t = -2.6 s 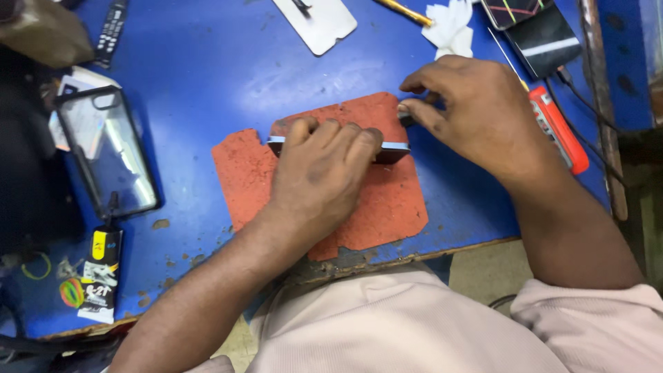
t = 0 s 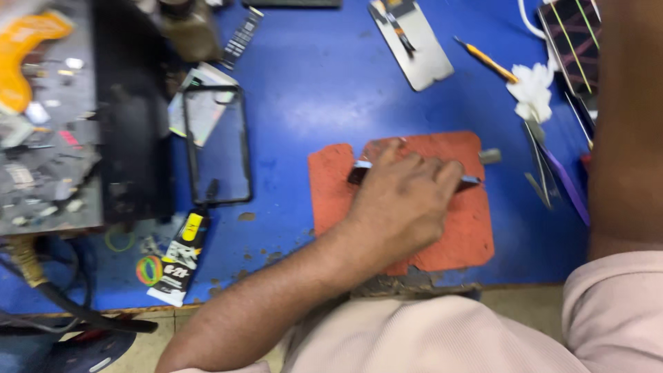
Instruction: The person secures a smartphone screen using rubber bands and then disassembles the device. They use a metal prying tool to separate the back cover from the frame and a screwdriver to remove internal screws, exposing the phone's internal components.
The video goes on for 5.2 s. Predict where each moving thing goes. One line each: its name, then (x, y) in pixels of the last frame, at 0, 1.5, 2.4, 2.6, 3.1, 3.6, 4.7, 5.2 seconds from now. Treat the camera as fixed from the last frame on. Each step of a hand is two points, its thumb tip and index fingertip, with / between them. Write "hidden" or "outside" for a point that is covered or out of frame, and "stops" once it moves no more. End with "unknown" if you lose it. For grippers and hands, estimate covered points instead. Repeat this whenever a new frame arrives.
smartphone body: (414, 176) (426, 174) (431, 171) (425, 173) (422, 170) (425, 167) (457, 141) (454, 150)
dark phone back cover: hidden (433, 182) (457, 182) (456, 184) (432, 175) (430, 170) (457, 141) (454, 150)
black card with gold lettering: hidden (522, 201) (497, 182) (489, 187) (499, 183) (497, 199) (532, 182) (523, 169)
left hand: (438, 193)/(446, 179) (441, 185)/(455, 175) (442, 174)/(456, 163) (443, 175)/(453, 163) (439, 174)/(432, 152) (423, 199)/(439, 135) (438, 145)/(432, 123) (423, 132)/(440, 121)
right hand: (511, 47)/(540, 16) (512, 196)/(523, 177) (484, 203)/(492, 169) (484, 211)/(476, 169) (480, 198)/(477, 153) (471, 208)/(461, 148) (495, 163)/(532, 98) (498, 143)/(505, 113)

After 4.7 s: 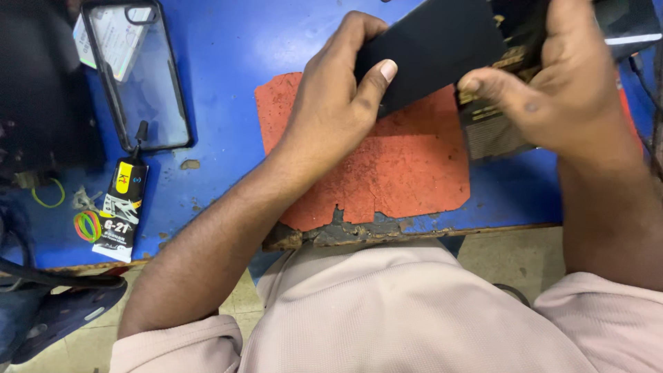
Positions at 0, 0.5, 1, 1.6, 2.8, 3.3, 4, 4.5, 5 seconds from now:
smartphone body: (414, 60) (414, 73) (411, 83) (408, 79) (420, 82) (421, 81) (414, 80) (383, 65) (364, 64)
dark phone back cover: (414, 60) (414, 73) (411, 83) (408, 79) (424, 83) (422, 90) (409, 91) (377, 73) (357, 73)
black card with gold lettering: (502, 104) (495, 89) (490, 88) (462, 120) (444, 132) (450, 159) (436, 170) (435, 177) (430, 183)
left hand: (392, 67)/(382, 38) (374, 52)/(396, 38) (379, 39)/(421, 44) (375, 22)/(417, 39) (404, 95)/(429, 52) (419, 112)/(424, 60) (417, 101)/(405, 56) (399, 81)/(372, 35) (389, 68)/(345, 44)
right hand: (459, 84)/outside (464, 58)/(474, 19) (462, 67)/(479, 8) (431, 122)/(452, 6) (419, 128)/(425, 108) (426, 154)/(430, 137) (418, 158)/(430, 145) (403, 150)/(407, 141) (396, 159)/(406, 147)

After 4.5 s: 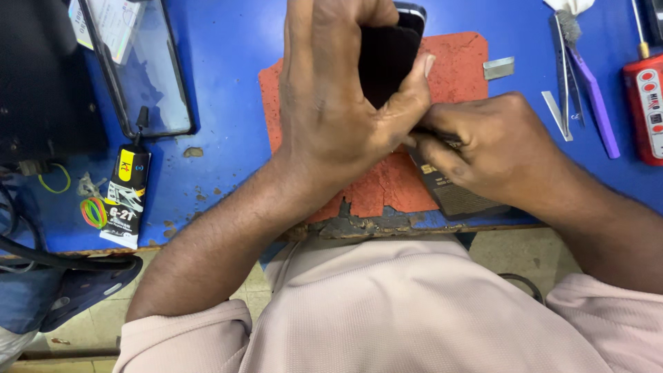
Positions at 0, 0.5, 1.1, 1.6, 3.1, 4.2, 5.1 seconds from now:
smartphone body: (396, 52) (372, 52) (327, 42) (367, 50) (371, 53) (373, 48) (382, 53)
dark phone back cover: (387, 62) (358, 66) (317, 45) (355, 70) (351, 76) (348, 78) (345, 95)
black card with gold lettering: (451, 174) (445, 182) (442, 179) (467, 165) (446, 173) (443, 156) (536, 76)
left hand: (415, 69)/(383, 16) (402, 55)/(350, 29) (359, 11)/outside (337, 0)/outside (338, 2)/outside (340, 5)/(326, 9) (341, 21)/(337, 34)
right hand: (416, 144)/(421, 133) (408, 153)/(420, 140) (404, 142)/(420, 137) (429, 126)/(441, 126) (408, 133)/(428, 128) (415, 131)/(432, 121) (531, 34)/(539, 50)

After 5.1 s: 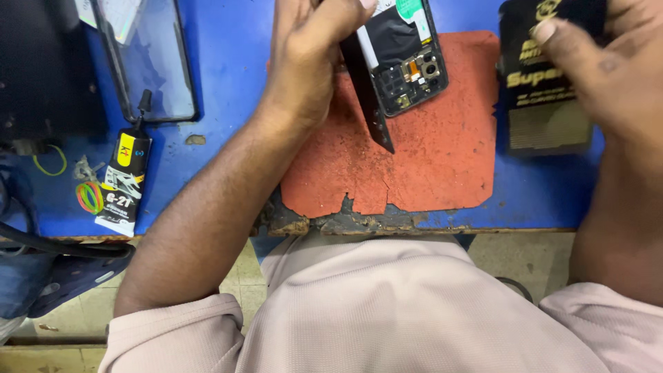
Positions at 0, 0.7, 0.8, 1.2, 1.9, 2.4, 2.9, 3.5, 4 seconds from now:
smartphone body: (399, 41) (445, 68) (459, 53) (526, 8) (511, 13) (499, 12) (468, 20) (395, 99) (390, 101)
dark phone back cover: (363, 78) (383, 93) (359, 77) (351, 59) outside outside stops
black card with gold lettering: (547, 75) (518, 62) stops
purple toothbrush: (595, 91) (595, 91) (595, 91) (595, 91) (595, 91) (595, 91) (595, 91) (595, 91) outside
left hand: (361, 7)/(356, 20) (391, 36)/outside (370, 9)/outside outside outside outside (448, 101)/outside (374, 143)/(410, 55) (384, 129)/(401, 65)
right hand: (544, 33)/(551, 50) (447, 88)/outside (463, 68)/(472, 1) (532, 12)/outside (521, 3)/outside outside (485, 36)/outside (584, 50)/(602, 30) (568, 74)/(575, 38)

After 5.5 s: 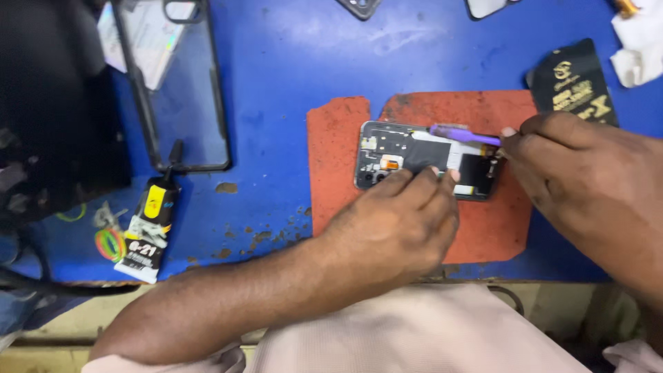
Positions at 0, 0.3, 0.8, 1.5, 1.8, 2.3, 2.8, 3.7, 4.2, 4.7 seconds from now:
smartphone body: (427, 161) (427, 158) (428, 160) (431, 158) (437, 156) (453, 159) (449, 156) (448, 173) (438, 175) (426, 188)
purple toothbrush: (487, 140) (466, 136) (483, 141) (476, 141) (630, 159) (624, 165) (567, 208) (485, 215) (456, 234) (384, 281)
left hand: (426, 233)/(444, 191) (426, 238)/(446, 197) (428, 233)/(447, 195) (431, 234)/(459, 193) (432, 232)/(460, 193) (425, 184)/(447, 127) (388, 194)/(436, 133) (390, 162)/(425, 132) (399, 177)/(418, 146) (305, 72)/(302, 98)
right hand: (504, 155)/(500, 139) (492, 164)/(493, 156) (510, 172)/(505, 158) (485, 157)/(491, 151) (608, 161)/(611, 152) (586, 170)/(591, 154) (548, 214)/(551, 199) (495, 229)/(486, 212) (440, 230)/(432, 219) (447, 176)/(454, 168)

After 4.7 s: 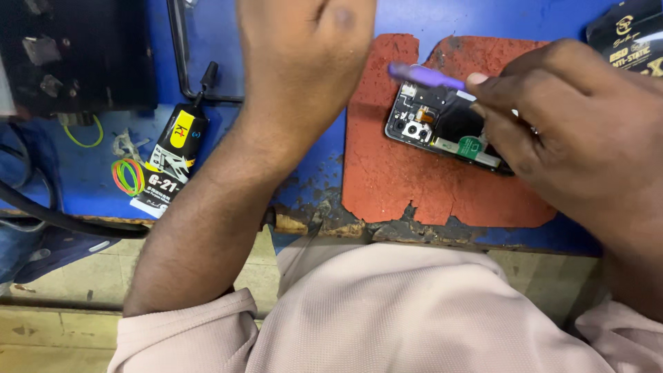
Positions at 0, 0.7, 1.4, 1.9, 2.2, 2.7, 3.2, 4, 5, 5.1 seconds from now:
smartphone body: (454, 124) (454, 124) (452, 116) (469, 112) (476, 107) (464, 120) (448, 104) (457, 100) (432, 101) (431, 99)
purple toothbrush: (456, 85) (464, 74) (511, 92) (609, 140) outside hidden hidden hidden outside outside
gold screwdriver: hidden hidden hidden hidden hidden hidden hidden hidden (571, 95) (543, 109)
left hand: outside/(345, 15) outside/(329, 20) (388, 131)/(454, 16) (392, 129)/(457, 26) (399, 132)/(452, 41) (385, 150)/(411, 62) (397, 99)/(412, 23) (468, 133)/(512, 40) (422, 143)/(490, 57) (425, 140)/(491, 55)
right hand: (479, 109)/(487, 100) (496, 86)/(494, 77) (518, 105)/(533, 111) (597, 156)/(606, 153) (624, 127)/(632, 123) (636, 71)/(644, 64) outside outside (557, 103)/(583, 58) (540, 118)/(558, 82)

